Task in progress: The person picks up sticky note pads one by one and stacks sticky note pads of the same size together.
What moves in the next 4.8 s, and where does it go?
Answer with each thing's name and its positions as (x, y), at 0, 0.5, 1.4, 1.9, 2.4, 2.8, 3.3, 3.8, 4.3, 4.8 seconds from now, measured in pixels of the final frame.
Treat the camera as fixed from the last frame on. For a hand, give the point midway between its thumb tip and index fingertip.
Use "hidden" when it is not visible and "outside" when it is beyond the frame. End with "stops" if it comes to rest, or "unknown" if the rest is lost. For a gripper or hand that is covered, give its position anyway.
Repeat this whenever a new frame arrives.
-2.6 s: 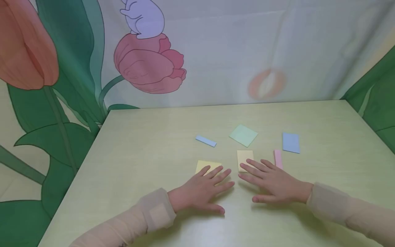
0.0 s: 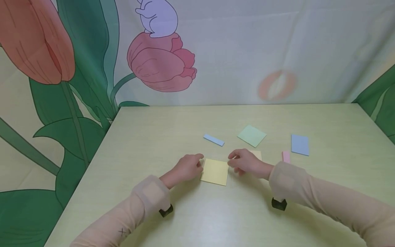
yellow square sticky note pad: (215, 172) (215, 172) (216, 174) (217, 180) stops
left hand: (197, 158) (198, 160) (199, 162) (199, 167) (199, 168) (199, 168) (199, 168) (197, 175) stops
right hand: (221, 157) (222, 158) (220, 162) (220, 166) (220, 168) (220, 168) (221, 169) (222, 174) stops

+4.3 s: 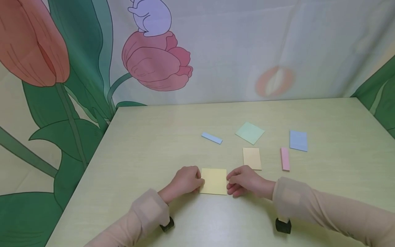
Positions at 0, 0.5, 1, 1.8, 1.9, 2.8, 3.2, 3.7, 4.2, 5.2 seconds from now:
peach rectangular sticky note pad: (252, 158) (252, 158) (252, 158) (252, 158) (252, 158) (252, 160) (252, 165) (251, 169) (251, 171) (251, 177)
left hand: (196, 175) (196, 175) (204, 171) (228, 159) (228, 158) (236, 160) (237, 164) (237, 169) (236, 170) (238, 178)
right hand: (219, 173) (220, 174) (231, 164) (246, 148) (248, 147) (249, 150) (248, 153) (248, 157) (247, 161) (248, 171)

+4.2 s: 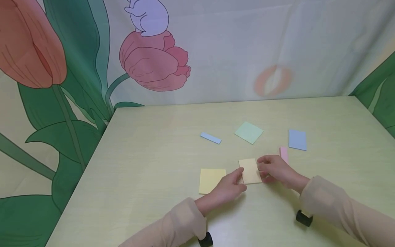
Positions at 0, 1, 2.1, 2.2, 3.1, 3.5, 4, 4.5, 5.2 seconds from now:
peach rectangular sticky note pad: (250, 171) (250, 177) (248, 179) stops
left hand: (235, 170) (237, 177) (230, 186) (231, 186) (236, 181) (236, 179) (236, 181) (237, 180) (253, 174)
right hand: (246, 160) (247, 170) (247, 178) (247, 178) (247, 169) (247, 169) (246, 171) (247, 168) (258, 160)

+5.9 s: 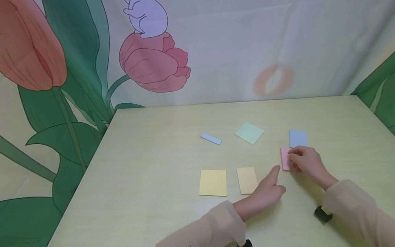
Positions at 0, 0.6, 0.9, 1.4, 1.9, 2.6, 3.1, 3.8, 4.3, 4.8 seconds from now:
pink narrow sticky note pad: (285, 159) (285, 159) (285, 159) (284, 160) (284, 163) (282, 170) (283, 170) (280, 171) (277, 174) (275, 176)
left hand: (268, 169) (271, 165) (272, 164) (272, 165) (273, 168) (273, 176) (271, 175) (270, 175) (269, 179) (266, 180)
right hand: (274, 151) (275, 153) (274, 154) (273, 155) (272, 157) (270, 163) (270, 164) (268, 165) (265, 168) (263, 170)

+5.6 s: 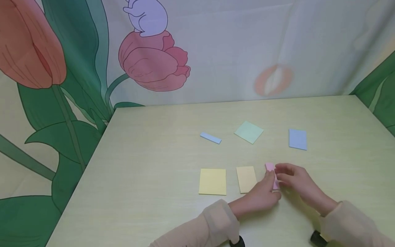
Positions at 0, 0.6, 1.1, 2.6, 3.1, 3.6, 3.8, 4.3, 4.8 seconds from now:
pink narrow sticky note pad: (272, 176) (269, 178) (267, 179) (266, 176) (264, 173) stops
right hand: (263, 164) (261, 167) (259, 167) (258, 163) (259, 161) (261, 158) (262, 157) (266, 154) (271, 150)

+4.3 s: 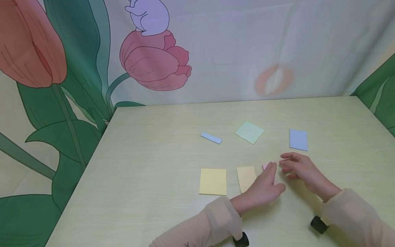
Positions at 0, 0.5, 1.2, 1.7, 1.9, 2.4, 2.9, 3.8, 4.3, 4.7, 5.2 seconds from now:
left hand: (267, 166) (268, 162) (268, 156) (263, 152) (263, 151) (267, 150) (270, 148) (275, 145) (277, 144) (277, 147) (277, 149)
right hand: (267, 154) (272, 150) (279, 145) (283, 142) (284, 141) (288, 138) (291, 136) (291, 136) (291, 136) (291, 137) (290, 141)

